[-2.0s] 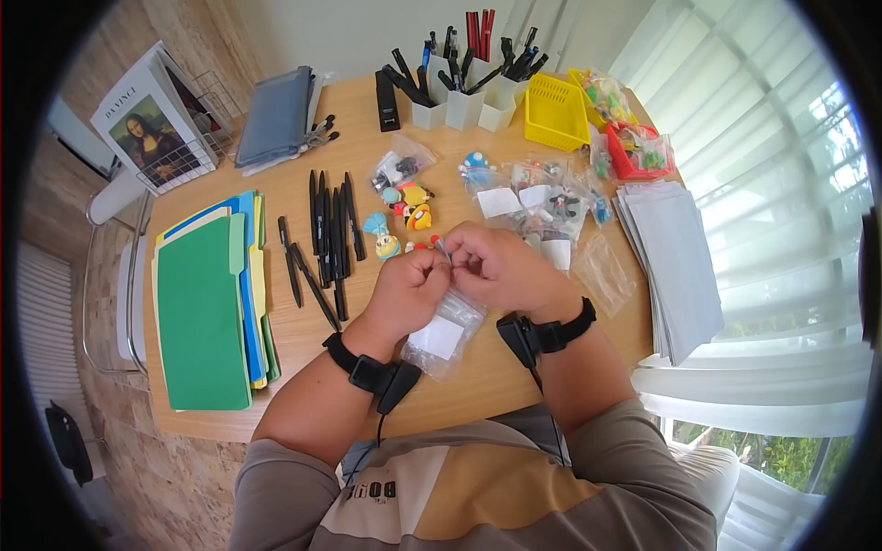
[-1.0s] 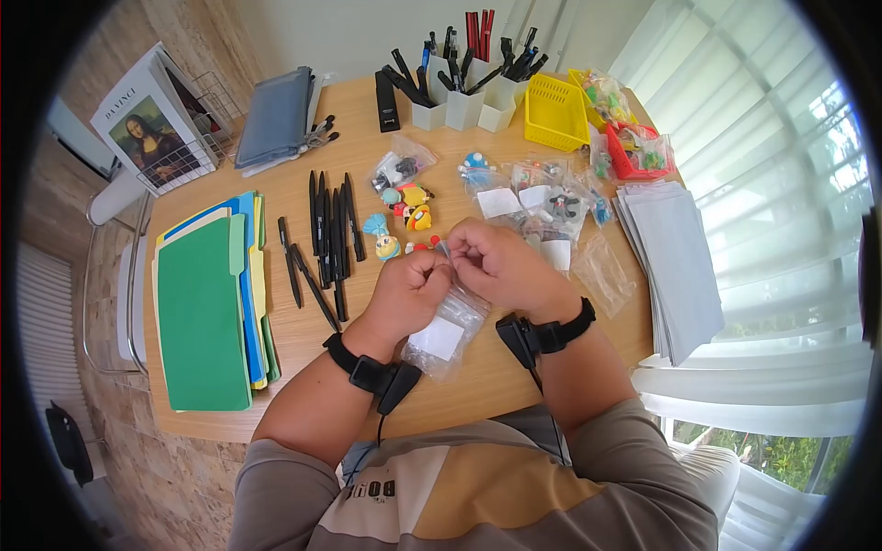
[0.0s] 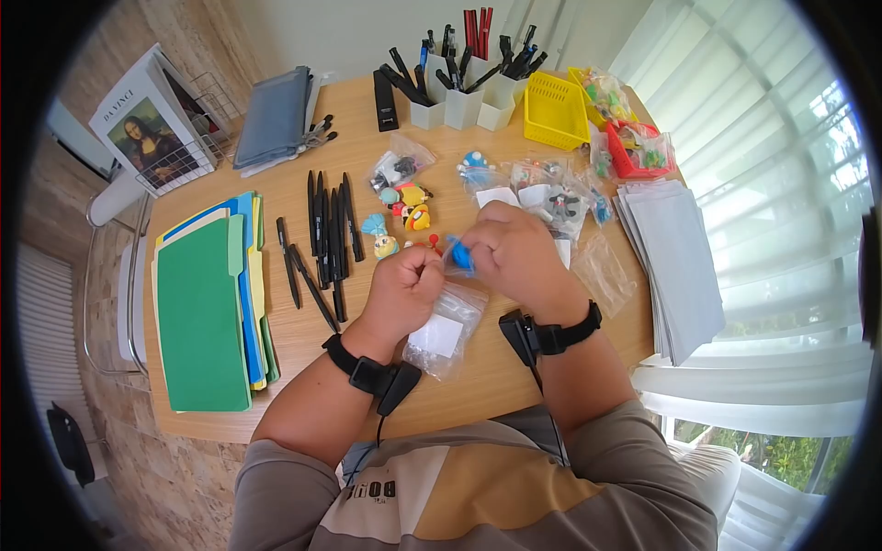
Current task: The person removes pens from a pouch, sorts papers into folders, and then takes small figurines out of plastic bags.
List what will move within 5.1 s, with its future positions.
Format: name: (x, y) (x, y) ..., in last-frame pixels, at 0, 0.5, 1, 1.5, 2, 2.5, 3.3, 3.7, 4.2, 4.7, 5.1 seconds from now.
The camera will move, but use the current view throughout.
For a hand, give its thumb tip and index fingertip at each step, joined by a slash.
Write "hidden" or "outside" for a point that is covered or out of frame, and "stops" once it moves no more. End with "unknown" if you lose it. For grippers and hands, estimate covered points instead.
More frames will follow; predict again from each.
blue Stitch figurine: (460, 256) (459, 266) (461, 237) (463, 218) (468, 225) (462, 238) (469, 221) (470, 236) (474, 241) (480, 243) (484, 245)
clear zip bag with white label: (444, 331) (441, 333) (445, 335) (450, 339) (451, 336) (450, 336) (451, 337) (452, 336) (452, 329) (450, 303) (448, 301)
small clear plastic wrapper: (456, 256) (451, 259) (457, 226) (467, 216) (472, 216) (465, 227) (472, 214) (483, 221) (502, 224) (482, 250) (464, 235)
left hand: (439, 265)/(442, 275) (436, 258)/(441, 270) (450, 261)/(446, 268) (466, 297)/(456, 278) (454, 304)/(464, 276) (448, 299)/(462, 279) (447, 297)/(460, 280) (447, 296)/(460, 280) (445, 293)/(458, 275) (440, 268)/(436, 241) (438, 264)/(433, 236)
right hand: (477, 246)/(475, 244) (475, 278)/(456, 242) (473, 246)/(471, 210) (487, 221)/(491, 190) (491, 211)/(494, 197) (484, 217)/(489, 192) (492, 215)/(496, 203) (501, 212)/(509, 207) (535, 209)/(553, 211) (493, 226)/(504, 216) (486, 246)/(497, 250)

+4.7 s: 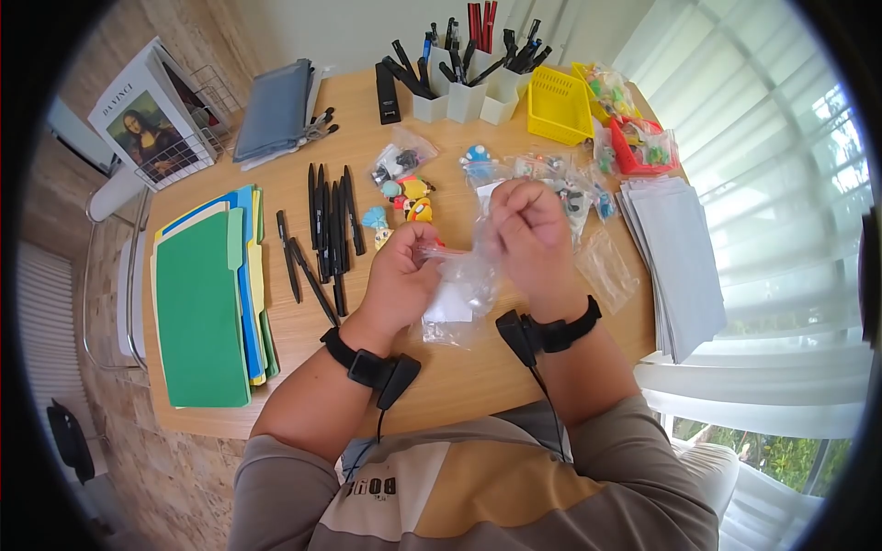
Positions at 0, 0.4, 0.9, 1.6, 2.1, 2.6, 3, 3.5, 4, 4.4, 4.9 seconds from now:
clear zip bag with white label: (452, 298) (450, 295) (435, 280) (442, 276) (436, 255) (449, 262) (450, 266) (445, 256) (623, 280) (613, 276) (613, 276)
small clear plastic wrapper: (485, 244) (468, 229) (439, 275) (445, 282) (443, 271) (453, 276) (454, 278) (452, 275) (622, 284) hidden hidden
left hand: (442, 262)/(438, 235) (440, 258)/(435, 230) (425, 242)/(423, 223) (427, 250)/(419, 220) (433, 263)/(426, 215) (436, 253)/(441, 225) (444, 258)/(447, 232) (437, 250)/(433, 226) (450, 270)/(449, 245) (452, 268)/(449, 250) (457, 273)/(455, 281)
right hand: (496, 220)/(508, 210) (489, 240)/(501, 244) (457, 311)/(462, 307) (454, 260)/(447, 231) (464, 250)/(469, 201) (470, 240)/(458, 217) (469, 240)/(460, 225) (458, 244)/(460, 213) (638, 263)/(629, 254) (620, 263)/(621, 235) (456, 191)/(454, 160)

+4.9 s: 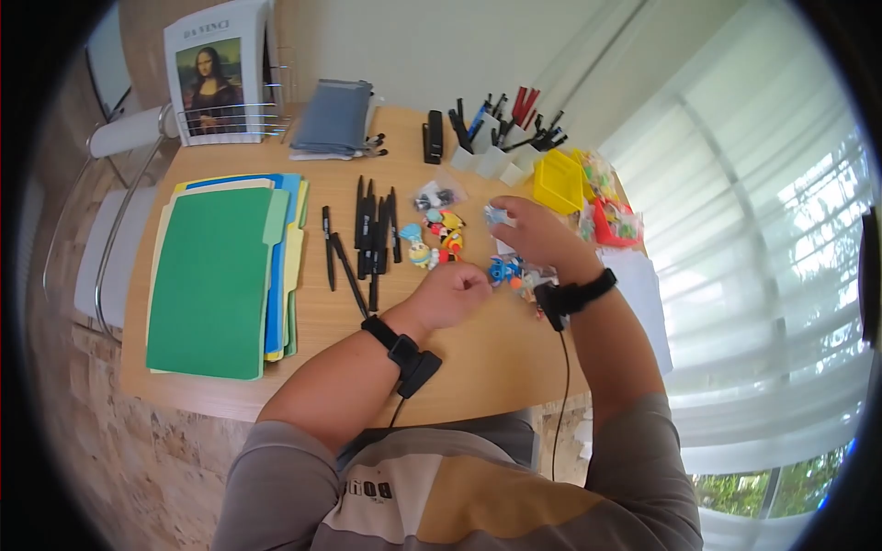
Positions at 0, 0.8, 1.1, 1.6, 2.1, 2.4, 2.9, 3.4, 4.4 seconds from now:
clear zip bag with white label: (438, 194) (467, 199) (480, 247) (455, 247) (454, 249) (456, 246) (449, 246) (450, 246) (436, 237)
black and white cat figurine: (436, 198) (465, 204) (476, 253) (452, 248) (453, 250) (456, 248) (450, 246) (451, 248) (482, 242)
left hand: (487, 287)/(483, 294) (486, 284)/(486, 284) (479, 264)/(482, 268) (448, 247)/(459, 250) (450, 255)/(463, 248) (443, 250)/(456, 250) (435, 253)/(443, 254) (437, 249)/(447, 252) (428, 243)/(433, 245)
right hand: (497, 226)/(496, 204) (499, 190)/(501, 178) (511, 239)/(513, 227) (482, 256)/(484, 259) (480, 257)/(480, 259) (491, 250)/(489, 254) (486, 252)/(472, 252) (477, 259)/(468, 265) (502, 247)/(495, 246)

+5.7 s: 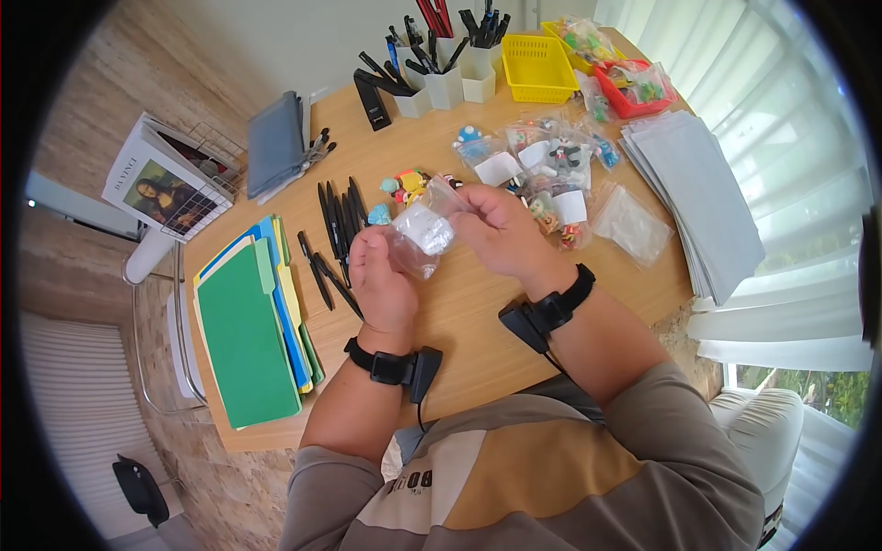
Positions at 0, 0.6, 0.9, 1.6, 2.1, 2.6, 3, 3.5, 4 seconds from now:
clear zip bag with white label: (422, 229) (429, 217) (441, 214) (425, 223) (470, 201) (630, 226) (613, 222) (626, 222) (626, 222)
left hand: (370, 235)/(391, 231) (383, 234)/(383, 230) (444, 251)/(426, 230) (423, 246)/(421, 227) (434, 244)/(431, 236) stops
right hand: (449, 214)/(446, 217) (459, 192)/(460, 183) (450, 208)/(453, 191) (449, 209)/(451, 176) (484, 176)/(478, 174) (645, 197)/(642, 189) (606, 232)/(619, 189) (595, 231)/(609, 190) (567, 241)/(585, 187)

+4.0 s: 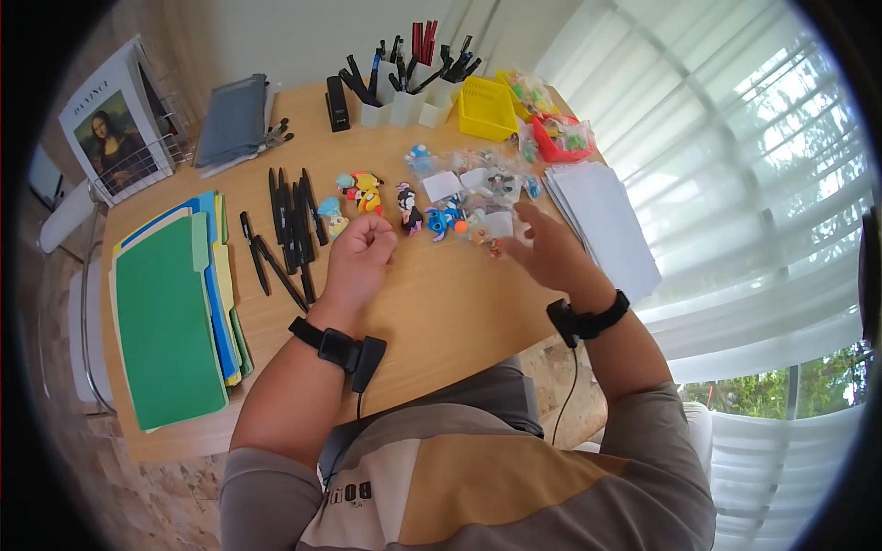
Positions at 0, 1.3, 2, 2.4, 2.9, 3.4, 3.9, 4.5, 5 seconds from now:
black and white cat figurine: (409, 208) (359, 190) stops
small clear bag with white label: (440, 185) (432, 181) (378, 208) (377, 229) (372, 230) stops
left hand: (392, 235)/(391, 234) (391, 236)/(389, 219) (378, 223)/(369, 200) (387, 235)/(380, 203) (383, 235)/(381, 205) (377, 230)/(370, 205) (377, 225)/(369, 204) (382, 233)/(378, 224) (391, 229)/(374, 228)
right hand: (505, 244)/(521, 205) (416, 189)/(426, 162) (376, 240)/(378, 197) (405, 209)/(402, 203) (410, 211)/(408, 194) (405, 218)/(413, 211) (404, 221)/(412, 217) (402, 224)/(404, 217) (401, 229)/(404, 221)

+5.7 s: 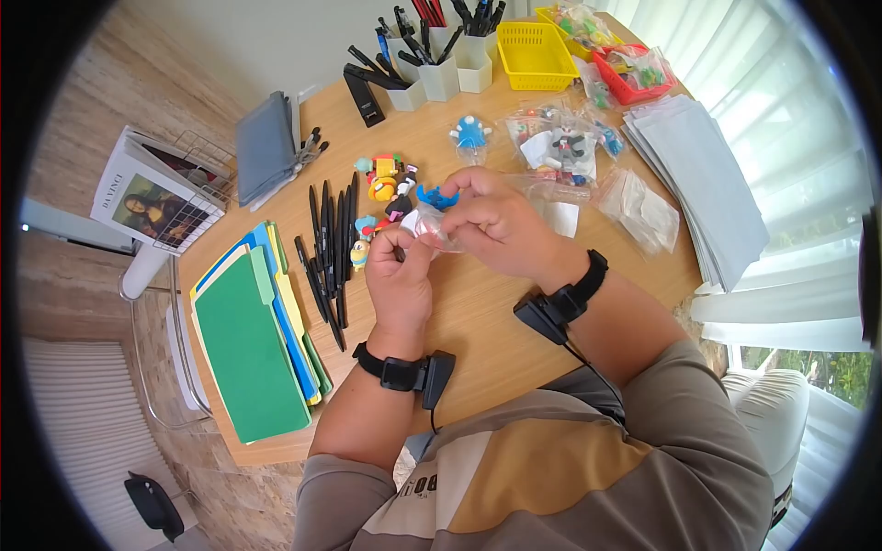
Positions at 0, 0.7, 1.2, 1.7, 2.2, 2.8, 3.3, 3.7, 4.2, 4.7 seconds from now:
small clear bag with white label: (427, 229) (426, 229) (427, 230) (424, 234) (427, 249) (426, 242) (426, 242) (430, 246) (439, 231) (445, 226)
pink and white figurine: (433, 233) (434, 236) (435, 236) (434, 238) (434, 249) (440, 240) (442, 238) (449, 244) (473, 223) (464, 211)
right hand: (457, 225)/(445, 224) (451, 231)/(445, 225) (451, 232)/(448, 227) (447, 240)/(454, 234) (446, 259)/(460, 245) (453, 249)/(466, 233) (449, 256)/(440, 227) (453, 264)/(451, 236) (460, 246)/(468, 215) (455, 219)/(467, 210)

